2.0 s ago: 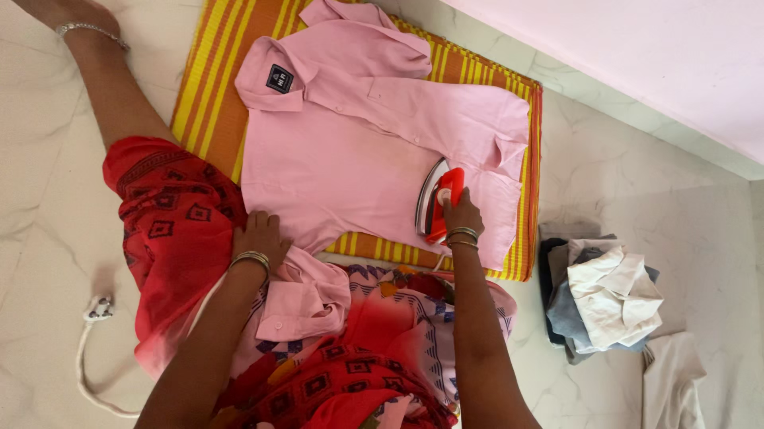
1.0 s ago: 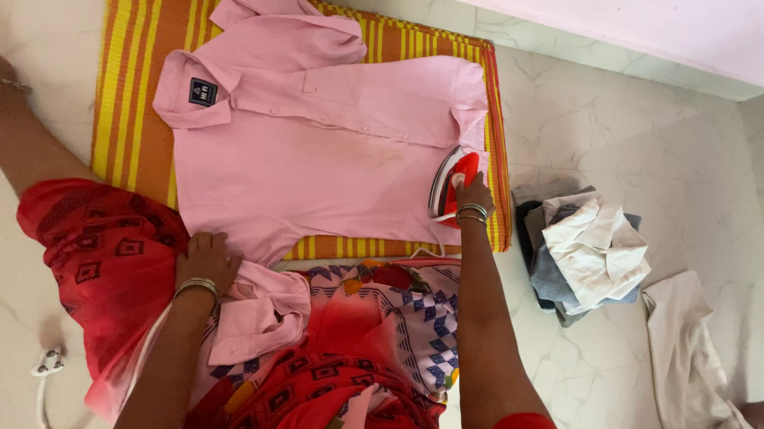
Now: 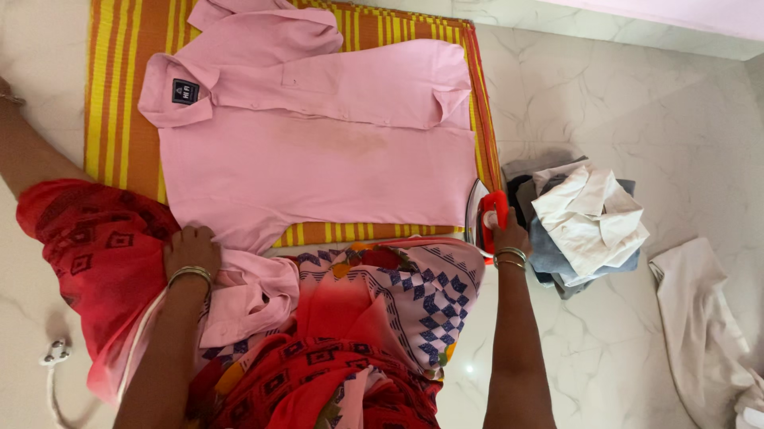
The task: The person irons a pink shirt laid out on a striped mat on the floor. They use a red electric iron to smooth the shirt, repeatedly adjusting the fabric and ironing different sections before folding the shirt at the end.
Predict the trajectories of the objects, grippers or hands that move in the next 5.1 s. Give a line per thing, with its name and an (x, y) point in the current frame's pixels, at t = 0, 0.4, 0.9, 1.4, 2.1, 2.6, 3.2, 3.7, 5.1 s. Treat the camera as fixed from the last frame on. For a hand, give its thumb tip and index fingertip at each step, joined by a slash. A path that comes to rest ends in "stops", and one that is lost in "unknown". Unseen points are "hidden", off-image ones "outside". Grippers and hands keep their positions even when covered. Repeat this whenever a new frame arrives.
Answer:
pink shirt: (313, 137) (308, 139) (301, 145) (280, 203) (286, 235) (294, 220) (288, 218) (286, 223) (258, 218)
red electric iron: (487, 218) (485, 226) (485, 226) (485, 226) (485, 226) (485, 226) (485, 226) (485, 226) (538, 255)
left hand: (218, 244)/(207, 233) (193, 222)/(183, 222) (154, 221)/(150, 222) (98, 307)/(105, 297) (271, 214)/(261, 184) (235, 187)/(223, 167) (232, 111)/(217, 91) (309, 171)/(307, 145) (318, 229)/(314, 200)
right hand: (491, 220)/(511, 207) (449, 231)/(452, 207) (449, 198)/(457, 196) (497, 259)/(491, 252) (365, 217)/(375, 189) (412, 216)/(426, 200) (394, 230)/(404, 199) (394, 230)/(417, 203) (549, 254)/(579, 251)

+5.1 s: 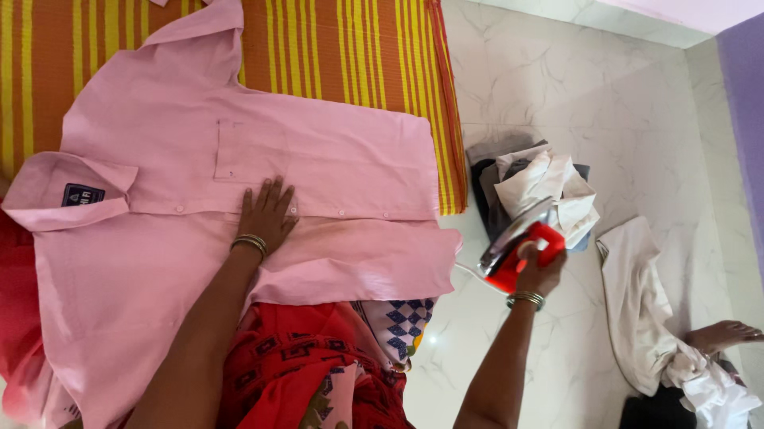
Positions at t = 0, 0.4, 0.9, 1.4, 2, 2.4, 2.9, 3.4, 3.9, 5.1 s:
pink shirt: (227, 209) (225, 211) (222, 218) (219, 217) (237, 213) (232, 175) (228, 170) stops
red electric iron: (523, 248) (467, 170) (388, 194) (395, 191) stops
white power cord: outside outside outside outside outside outside outside outside (290, 280) (325, 295)
left hand: (295, 218)/(289, 187) (300, 226)/(299, 192) (297, 235)/(301, 201) (302, 335)/(314, 278) (109, 267)/(103, 270) (111, 170)/(108, 163) (260, 270)/(265, 249) (268, 264)/(274, 249) (276, 280)/(267, 265) (245, 305)/(269, 289)
right hand: (533, 245)/(561, 243) (474, 179)/(490, 149) (392, 189)/(401, 172) (405, 200)/(421, 171) (433, 239)/(436, 238) (409, 229)/(409, 216) (340, 242)/(336, 232) (336, 242)/(338, 232) (321, 267)/(325, 259) (510, 268)/(506, 264)

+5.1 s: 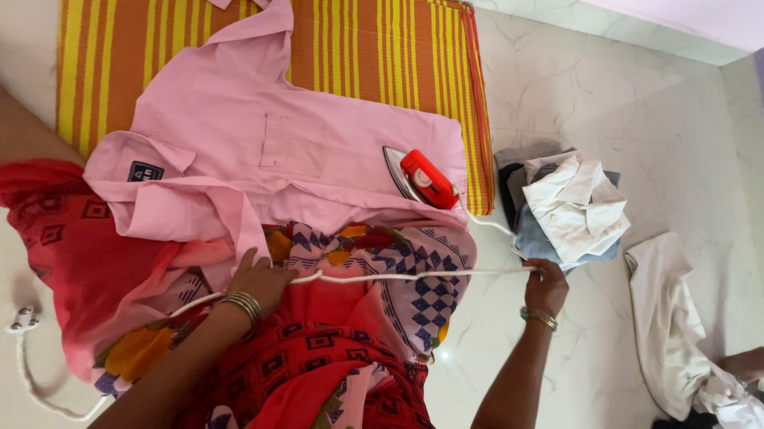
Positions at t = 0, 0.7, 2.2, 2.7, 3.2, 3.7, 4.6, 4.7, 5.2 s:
red electric iron: (420, 179) (419, 178) (434, 161) (448, 156) (461, 160) (438, 173) (378, 174) (375, 175) (330, 179)
left hand: (277, 283)/(300, 271) (314, 224)/(317, 188) (313, 236)/(319, 203) (312, 238)/(319, 203) (311, 237)/(318, 203) (305, 242)/(314, 207) (252, 205)/(227, 176) (245, 209)/(213, 177) (234, 217)/(195, 184)
right hand: (530, 267)/(527, 263) (429, 175)/(434, 161) (440, 149)/(454, 142) (455, 142)/(469, 139) (469, 145)/(485, 142) (449, 174)/(453, 155) (393, 170)/(385, 151) (391, 171)/(382, 153) (347, 177)/(336, 157)

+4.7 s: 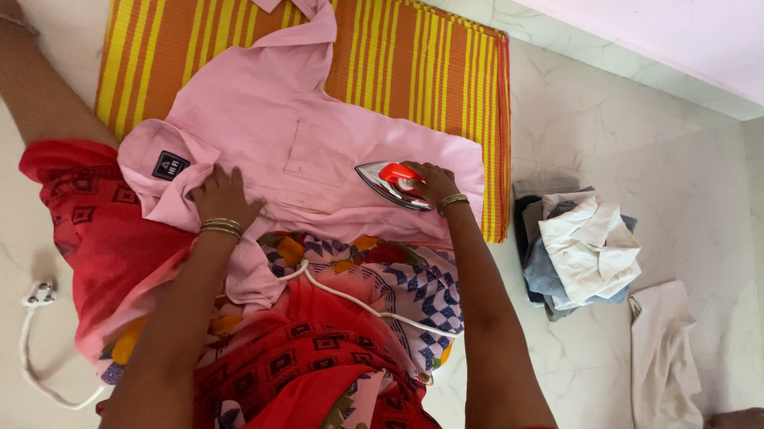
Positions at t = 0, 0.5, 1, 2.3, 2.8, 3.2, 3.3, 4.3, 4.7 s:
pink shirt: (292, 158) (289, 159) (277, 152) (269, 154) (274, 156) (272, 149) stops
red electric iron: (395, 185) (351, 183) (337, 163) (325, 146) (325, 146) (325, 146) (325, 146) (322, 147) (328, 162)
white power cord: (356, 300) (356, 300) (356, 300) (356, 300) (374, 298) (401, 293) (399, 297) (328, 292) (328, 292)
left hand: (262, 202)/(234, 166) (250, 209)/(216, 171) (239, 215)/(226, 187) (236, 203)/(221, 185) (236, 204)/(221, 186) (235, 206)/(220, 185) (233, 206)/(218, 186) (235, 206)/(222, 187) (252, 167)/(245, 148)
right hand: (411, 182)/(405, 163) (369, 183)/(360, 162) (346, 158)/(341, 137) (420, 176)/(433, 161) (474, 269)/(468, 257) (475, 245)/(483, 248) (476, 248)/(487, 240) (332, 159)/(339, 127) (329, 154)/(343, 150)

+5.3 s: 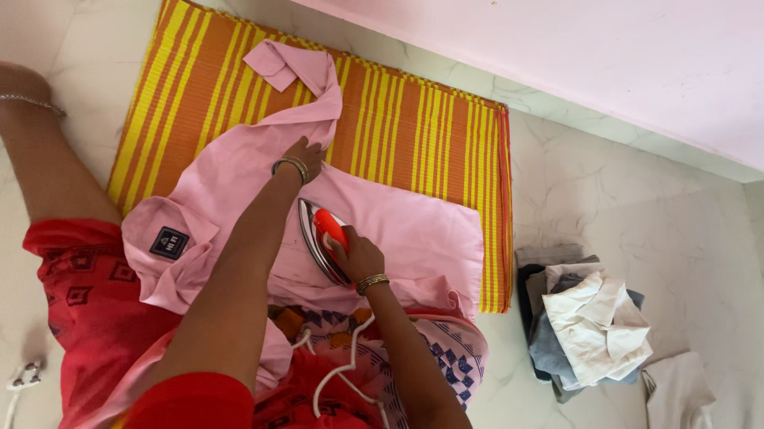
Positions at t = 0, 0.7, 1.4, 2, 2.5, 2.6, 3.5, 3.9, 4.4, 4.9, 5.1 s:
pink shirt: (286, 226) (285, 226) (272, 239) (275, 226) (287, 218) stops
red electric iron: (326, 241) (336, 211) (310, 228) (272, 196) (236, 188) (232, 195) (226, 207) (244, 185) (239, 208) (246, 225) (252, 234)
left hand: (311, 170)/(311, 169) (180, 222)/(164, 188) (202, 285)/(201, 254) (197, 266)/(200, 251) (197, 260)/(183, 242) (199, 258)/(179, 243) (204, 248)/(179, 223) (191, 257)/(183, 256) (189, 244)/(177, 233) (197, 245)/(173, 216) (199, 246)/(177, 217)
right hand: (332, 238)/(344, 230) (341, 203)/(355, 206) (313, 232)/(325, 215) (264, 197)/(279, 180) (228, 186)/(237, 166) (226, 196)/(229, 175) (220, 208)/(224, 187) (237, 181)/(247, 165) (234, 211)/(236, 187) (243, 229)/(241, 207) (253, 236)/(254, 214)

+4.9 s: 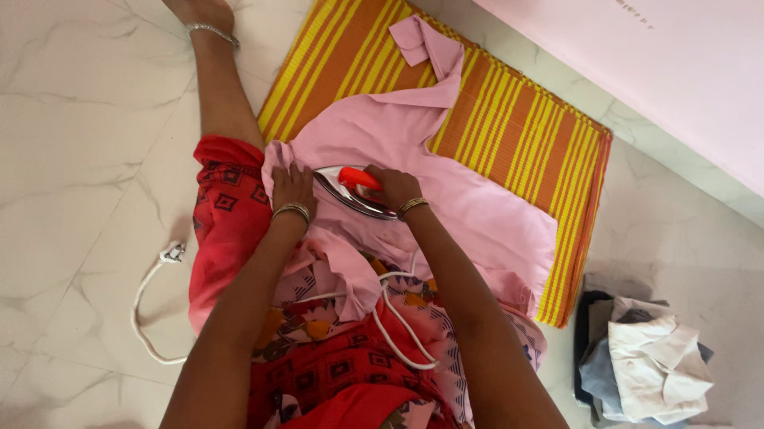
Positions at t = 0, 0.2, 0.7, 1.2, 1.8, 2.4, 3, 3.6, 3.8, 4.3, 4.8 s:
pink shirt: (394, 185) (393, 190) (384, 187) (386, 194) (385, 193) (390, 197) (381, 202) (381, 196) stops
red electric iron: (355, 191) (360, 200) (439, 197) (432, 225) (431, 228) (430, 232) (451, 234) (476, 241) (486, 242) (509, 252) (524, 251)
left hand: (315, 195)/(304, 165) (313, 197)/(304, 167) (326, 168)/(308, 153) (364, 122)/(361, 102) (369, 117)/(369, 98) (382, 248)/(387, 214) (377, 262)/(374, 222) (375, 261)/(371, 222) stops
right hand: (364, 191)/(367, 172) (372, 199)/(377, 180) (450, 203)/(462, 188) (444, 230)/(452, 217) (444, 232)/(454, 221) (443, 236)/(450, 224) (462, 224)/(454, 231) (500, 232)/(488, 232) (509, 234)/(498, 232) (536, 246)/(524, 241) (549, 245)/(536, 245)

